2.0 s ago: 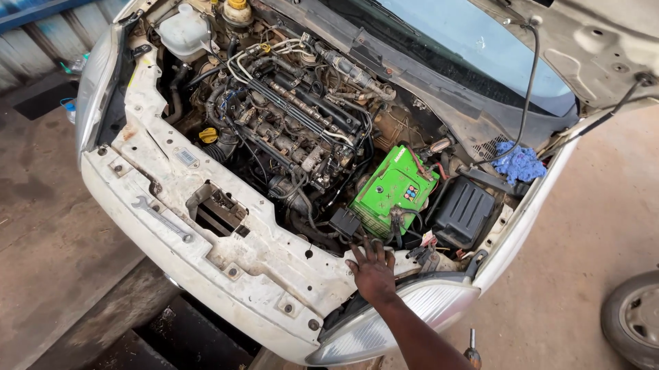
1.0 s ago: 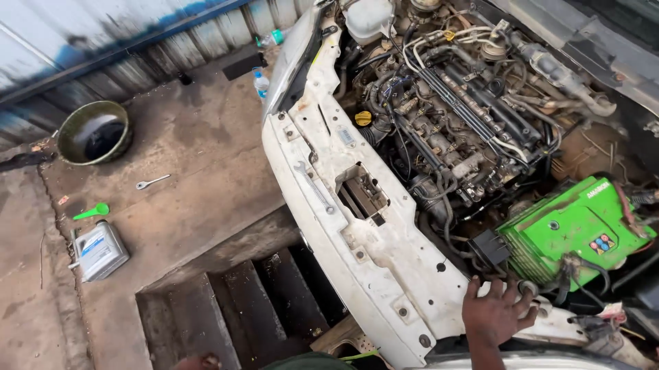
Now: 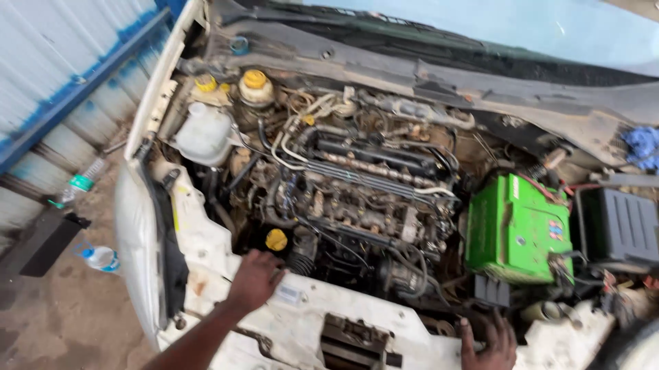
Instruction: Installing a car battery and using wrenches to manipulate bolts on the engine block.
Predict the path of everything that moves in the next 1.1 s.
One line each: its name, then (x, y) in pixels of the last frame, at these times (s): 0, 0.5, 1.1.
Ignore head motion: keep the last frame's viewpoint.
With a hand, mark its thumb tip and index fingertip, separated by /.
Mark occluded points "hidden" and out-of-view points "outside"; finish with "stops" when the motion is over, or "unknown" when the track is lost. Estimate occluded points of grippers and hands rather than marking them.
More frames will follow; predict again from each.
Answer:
left hand: (283, 270)/(277, 263) (291, 259)/(282, 267) (298, 260)/(289, 261)

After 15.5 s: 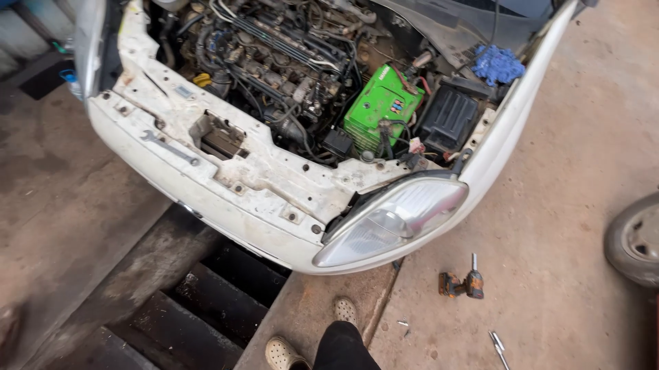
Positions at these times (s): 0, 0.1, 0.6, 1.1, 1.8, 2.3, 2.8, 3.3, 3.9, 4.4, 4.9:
bunch of silver wrenches: hidden hidden hidden (165, 207) (182, 158) (187, 155) hidden hidden (170, 101) (175, 104) (201, 119)

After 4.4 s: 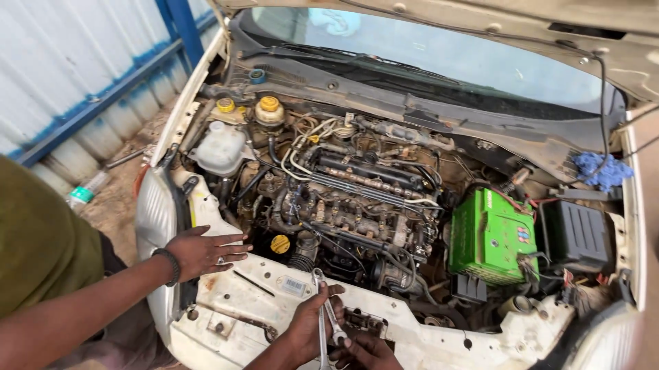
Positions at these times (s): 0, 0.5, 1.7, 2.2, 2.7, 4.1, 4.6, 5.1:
blue coolant reservoir cap: (256, 76) (256, 76) (250, 87) (202, 124) (206, 129) (212, 126) stops
bunch of silver wrenches: (325, 319) (339, 313) hidden hidden (328, 310) hidden hidden hidden
left hand: (323, 280)/(344, 293) (339, 292)/(355, 303) (259, 93)/(239, 82) (216, 127)/(197, 120) (217, 141)/(202, 129) (219, 133)/(204, 121) (220, 136)/(208, 117) (219, 132)/(195, 117)

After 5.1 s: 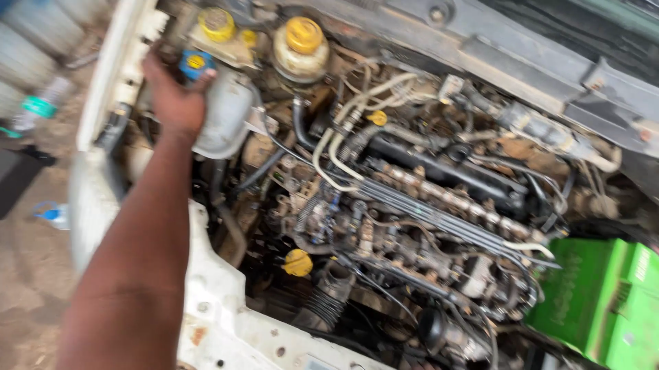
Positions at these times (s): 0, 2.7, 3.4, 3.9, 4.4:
blue coolant reservoir cap: (196, 65) (209, 53) (206, 65) (200, 56) (208, 73)
bunch of silver wrenches: hidden outside outside outside (366, 369)
left hand: (211, 72)/(160, 37) (215, 77)/(171, 33) (206, 80)/(188, 54) (199, 69)/(203, 50) (219, 81)/(197, 62)
right hand: (392, 364)/(397, 368) outside outside/(398, 369) unknown

